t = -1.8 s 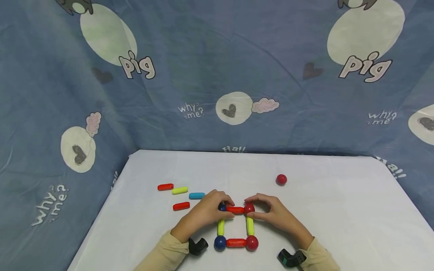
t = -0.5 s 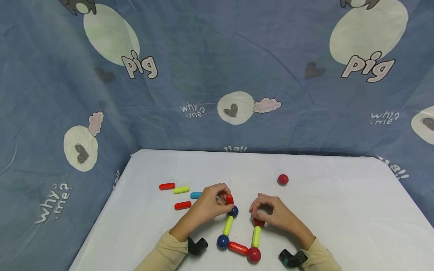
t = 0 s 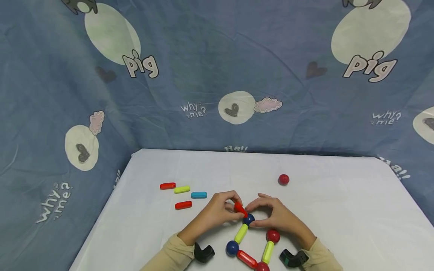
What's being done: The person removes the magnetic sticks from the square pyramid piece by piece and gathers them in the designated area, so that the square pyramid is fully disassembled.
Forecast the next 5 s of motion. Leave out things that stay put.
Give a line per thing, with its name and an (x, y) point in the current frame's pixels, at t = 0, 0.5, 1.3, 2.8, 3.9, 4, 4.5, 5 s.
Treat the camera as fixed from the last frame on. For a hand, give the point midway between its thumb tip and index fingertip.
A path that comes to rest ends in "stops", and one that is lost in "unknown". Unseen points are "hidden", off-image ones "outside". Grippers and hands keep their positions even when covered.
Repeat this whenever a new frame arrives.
red magnetic stick: (241, 209) (239, 210) (237, 214) (211, 203) stops
yellow magnetic stick: (241, 233) (241, 234) (242, 231) (242, 230) (236, 221) (236, 219) stops
blue magnetic ball: (232, 248) (233, 248) (233, 246) (233, 244) (222, 222) (221, 220) (225, 219) (226, 217)
red magnetic stick: (247, 259) (247, 259) (247, 257) (247, 256) (225, 240) (225, 237) stops
red magnetic ball: (262, 267) (262, 267) (262, 267) (262, 266) (230, 258) (227, 256) (223, 254) (223, 254)
yellow magnetic stick: (269, 252) (268, 252) (269, 251) (269, 250) (245, 252) (244, 250) (241, 252) (240, 252)
red magnetic ball: (273, 236) (273, 236) (274, 235) (275, 235) (260, 246) (259, 246) (256, 248) (256, 250)
left hand: (236, 210) (235, 212) (231, 214) (212, 204) (222, 222) (223, 220) (229, 224) (230, 219)

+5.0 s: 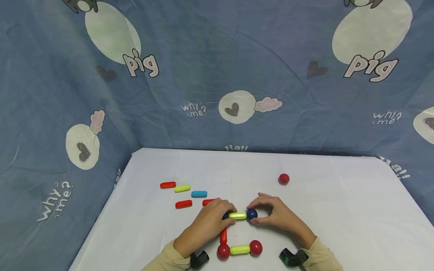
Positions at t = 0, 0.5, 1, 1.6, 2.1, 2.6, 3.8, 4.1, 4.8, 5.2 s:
blue magnetic ball: (252, 215) (252, 215) (272, 196) (297, 188) stops
yellow magnetic stick: (238, 216) (238, 216) (238, 219) (237, 219) (237, 217) (233, 207) (232, 222) (232, 223) (180, 217) (174, 215)
blue magnetic ball: (226, 216) (225, 216) (225, 216) (225, 216) (224, 216) (237, 214) (246, 222) stops
red magnetic stick: (223, 234) (223, 234) (223, 234) (223, 234) (222, 235) (231, 230) (240, 235) stops
yellow magnetic stick: (240, 250) (240, 250) (240, 250) (240, 250) (237, 251) (242, 250) (247, 260) stops
red magnetic ball: (256, 248) (256, 248) (256, 248) (256, 248) (253, 250) (257, 255) (263, 267) stops
left hand: (230, 218) (230, 217) (230, 220) (230, 219) (230, 217) (230, 210) (230, 223) (231, 224) (179, 218) (173, 217)
right hand: (242, 213) (242, 214) (264, 195) (289, 185) (290, 184) (280, 182) (240, 221) stops

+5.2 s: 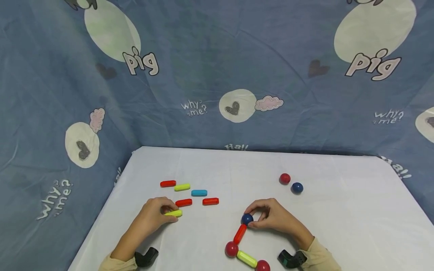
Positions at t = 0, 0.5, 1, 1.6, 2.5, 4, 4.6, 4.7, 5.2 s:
blue magnetic ball: (248, 220) (247, 220) (248, 216) (248, 214) (250, 211) (309, 185) stops
red magnetic stick: (240, 234) (240, 234) (240, 229) (239, 225) (238, 229) (239, 230) (235, 220) (232, 219) (229, 223)
red magnetic ball: (232, 249) (232, 249) (230, 242) (227, 241) (226, 244) (226, 245) (244, 224) (243, 221) (243, 220)
yellow magnetic stick: (247, 259) (247, 259) (244, 253) (239, 249) (238, 253) (238, 254) (239, 240) (241, 237) (244, 236)
red magnetic ball: (262, 266) (262, 266) (259, 263) (252, 263) (250, 267) (250, 268) (234, 258) (239, 256) (246, 256)
left hand: (172, 216) (173, 211) (223, 224) (233, 227) (232, 232) (232, 233) (230, 221) (228, 221) (226, 224)
right hand: (241, 218) (241, 218) (241, 214) (240, 213) (242, 208) (305, 177) (253, 201) (246, 209) (237, 217)

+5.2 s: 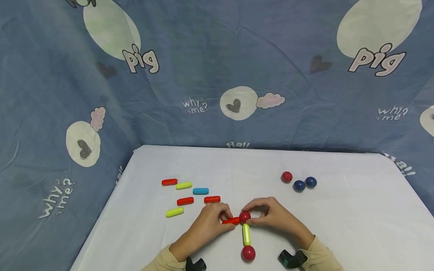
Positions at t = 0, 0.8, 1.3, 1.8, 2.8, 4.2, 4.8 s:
red magnetic stick: (231, 221) (210, 215) (203, 213) stops
red magnetic ball: (245, 218) (245, 218) (245, 218) (245, 218) (245, 219) (284, 191) (284, 191)
yellow magnetic stick: (246, 234) (244, 234) (244, 234) (244, 234) (243, 235) (241, 235) (238, 227)
red magnetic ball: (248, 254) (241, 254) (241, 254) (241, 254) (239, 254) (242, 255) (252, 230)
left hand: (228, 222) (207, 217) (200, 213) (229, 228) (238, 234) (238, 231) (230, 225)
right hand: (238, 215) (239, 216) (239, 216) (239, 216) (239, 217) (277, 189) (246, 220)

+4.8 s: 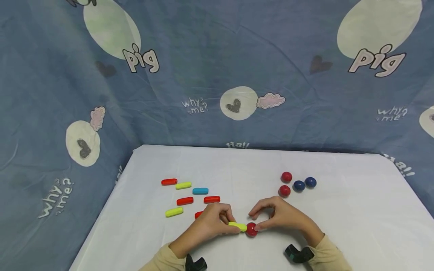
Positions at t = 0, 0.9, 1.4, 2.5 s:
yellow magnetic stick: (237, 227) (236, 225) (228, 192) (226, 190)
red magnetic ball: (252, 230) (252, 227) (252, 224) (266, 212)
left hand: (230, 225) (231, 224) (224, 191) (247, 258)
right hand: (246, 220) (244, 224) (244, 222) (259, 210)

